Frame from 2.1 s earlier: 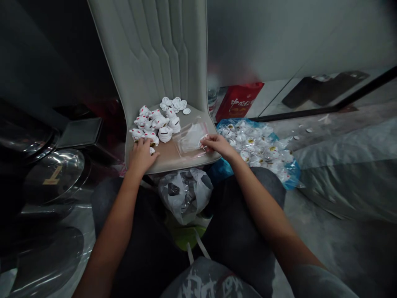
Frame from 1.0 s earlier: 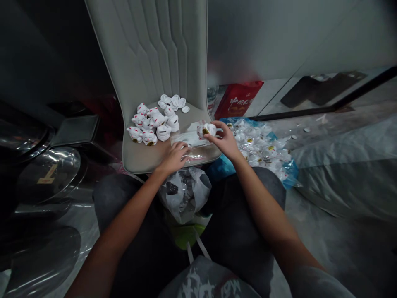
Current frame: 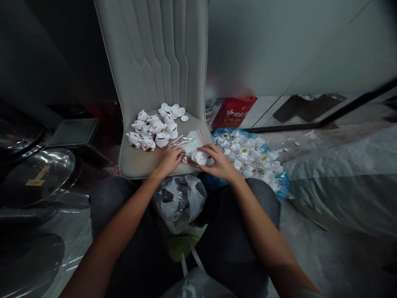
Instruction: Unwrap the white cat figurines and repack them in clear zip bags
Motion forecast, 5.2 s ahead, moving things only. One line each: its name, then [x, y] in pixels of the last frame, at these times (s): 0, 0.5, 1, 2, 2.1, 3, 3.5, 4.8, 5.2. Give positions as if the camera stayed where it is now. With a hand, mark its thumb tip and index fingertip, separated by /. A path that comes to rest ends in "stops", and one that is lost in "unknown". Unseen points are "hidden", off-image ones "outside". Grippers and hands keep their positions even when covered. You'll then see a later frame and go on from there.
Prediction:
white cat figurine: [199, 157] [198, 158] [196, 159] [197, 154] [196, 154] [192, 154] [191, 156] [185, 158] [187, 160]
left hand: [183, 154]/[187, 154] [183, 154]/[187, 151] [184, 156]/[186, 157] [183, 150]/[181, 152] [184, 151]/[183, 155] [184, 152]/[184, 150] [182, 156]/[186, 149] [192, 167]/[190, 156] [192, 168]/[191, 158]
right hand: [197, 167]/[194, 150] [195, 168]/[195, 149] [195, 169]/[194, 152] [192, 161]/[195, 149] [192, 161]/[195, 148] [189, 164]/[189, 149] [187, 166]/[186, 151] [194, 159]/[190, 155] [195, 158]/[191, 155]

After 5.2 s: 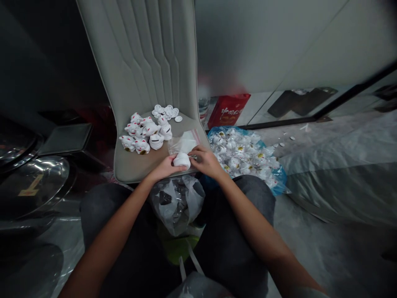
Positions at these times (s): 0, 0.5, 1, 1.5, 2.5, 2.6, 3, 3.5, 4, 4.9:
white cat figurine: [182, 161] [182, 159] [181, 157] [181, 155] [185, 154] [185, 153] [185, 148] [181, 150] [180, 144] [180, 144]
left hand: [187, 169]/[186, 159] [188, 166]/[186, 161] [186, 158]/[184, 157] [187, 156]/[185, 156] [188, 163]/[184, 160] [189, 163]/[184, 161] [187, 160]/[185, 161] [178, 159]/[178, 166] [175, 163]/[179, 163] [174, 158]/[171, 154]
right hand: [190, 158]/[186, 156] [191, 156]/[188, 156] [190, 155]/[187, 156] [184, 163]/[185, 151] [186, 161]/[184, 149] [187, 159]/[185, 147] [188, 155]/[185, 144] [181, 156]/[182, 140] [185, 146]/[181, 146] [173, 164]/[172, 164]

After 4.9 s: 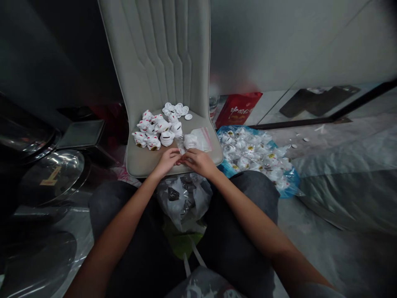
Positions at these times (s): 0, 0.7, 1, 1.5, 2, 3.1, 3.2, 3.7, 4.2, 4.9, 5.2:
white cat figurine: [190, 142] [190, 141] [190, 142] [189, 142] [192, 143] [191, 146] [191, 146] [191, 146] [191, 148] stops
left hand: [184, 155]/[181, 151] [184, 154]/[181, 151] [184, 154]/[181, 151] [183, 154]/[181, 151] [187, 155]/[184, 153] [189, 154]/[185, 155] [189, 154]/[185, 155] [190, 157]/[186, 157] [181, 154]/[179, 153] [167, 160]/[175, 143] [179, 159]/[184, 156]
right hand: [183, 161]/[182, 161] [185, 159]/[182, 159] [185, 159]/[181, 159] [185, 159]/[182, 159] [187, 160]/[183, 160] [188, 161]/[183, 158] [188, 161]/[182, 158] [188, 161]/[187, 162] [200, 152]/[202, 153] [209, 151]/[208, 148] [210, 153]/[208, 149]

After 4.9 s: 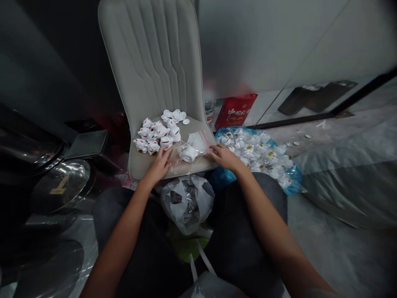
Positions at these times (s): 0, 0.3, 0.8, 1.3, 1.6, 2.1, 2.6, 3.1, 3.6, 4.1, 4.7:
white cat figurine: [189, 153] [190, 154] [187, 154] [183, 156] [181, 158] [183, 155] [187, 154] [183, 156] [181, 156] [186, 156] [190, 156]
clear zip bag: [187, 153] [189, 154] [186, 154] [182, 153] [180, 155] [183, 154] [186, 153] [184, 154] [176, 153] [183, 155] [186, 154]
left hand: [168, 164]/[174, 147] [178, 162]/[184, 159] [179, 156]/[181, 157] [169, 148]/[170, 146] [167, 148]/[168, 149] [166, 147]/[166, 148] [171, 151]/[169, 148] [167, 149]/[167, 148] [167, 150]/[163, 147] [166, 149]/[165, 146] [173, 149]/[172, 147]
right hand: [207, 153]/[206, 151] [209, 155]/[207, 151] [191, 164]/[190, 165] [191, 150]/[192, 146] [191, 148]/[191, 152] [197, 144]/[194, 147] [199, 142]/[198, 146] [201, 141]/[203, 141] [180, 144]/[178, 144] [192, 143]/[192, 147] [197, 145]/[198, 143]

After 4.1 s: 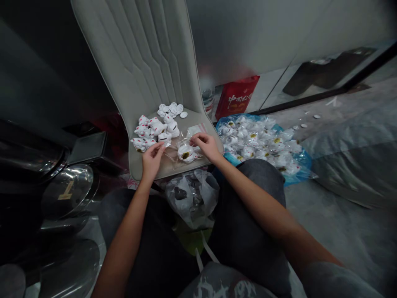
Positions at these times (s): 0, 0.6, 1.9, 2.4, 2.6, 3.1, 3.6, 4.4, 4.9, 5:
white cat figurine: [185, 152] [190, 152] [186, 148] [189, 148] [189, 149] [191, 150] [198, 169] hidden hidden hidden
clear zip bag: [182, 151] [186, 149] [184, 147] [187, 148] [186, 148] [188, 150] [195, 168] hidden hidden hidden
left hand: [165, 147]/[163, 143] [171, 146]/[171, 143] [167, 146]/[168, 147] [169, 147]/[171, 147] [169, 147]/[170, 147] [172, 147]/[172, 149] [183, 168]/[181, 169] [182, 166]/[183, 164] [181, 161]/[183, 155] [182, 161]/[183, 154]
right hand: [191, 137]/[191, 142] [196, 140]/[197, 137] [196, 138]/[197, 136] [198, 138]/[195, 137] [199, 138]/[197, 139] [201, 140]/[200, 140] [207, 161]/[207, 161] [198, 146]/[195, 141] [198, 149]/[196, 150] [200, 146]/[198, 148]

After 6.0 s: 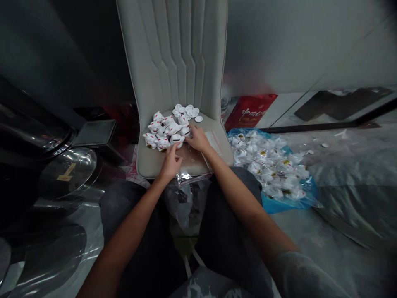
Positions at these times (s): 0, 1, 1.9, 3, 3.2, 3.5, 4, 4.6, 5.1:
white cat figurine: [185, 132] [230, 152] [213, 162] [209, 160] [209, 159] [211, 152] [206, 156] stops
clear zip bag: [192, 166] [199, 158] [198, 148] [198, 149] [198, 150] [202, 144] [203, 147] stops
left hand: [180, 158]/[180, 143] [197, 167]/[201, 156] [198, 151]/[201, 152] [201, 159]/[207, 155] [204, 158]/[207, 154] [191, 148]/[183, 141] [207, 156]/[205, 152] [206, 156]/[206, 153] [209, 160]/[209, 157]
right hand: [184, 137]/[185, 129] [234, 145]/[226, 143] [213, 153]/[212, 147] [208, 165]/[204, 152] [208, 162]/[204, 151] [211, 157]/[210, 145] [205, 163]/[203, 146] stops

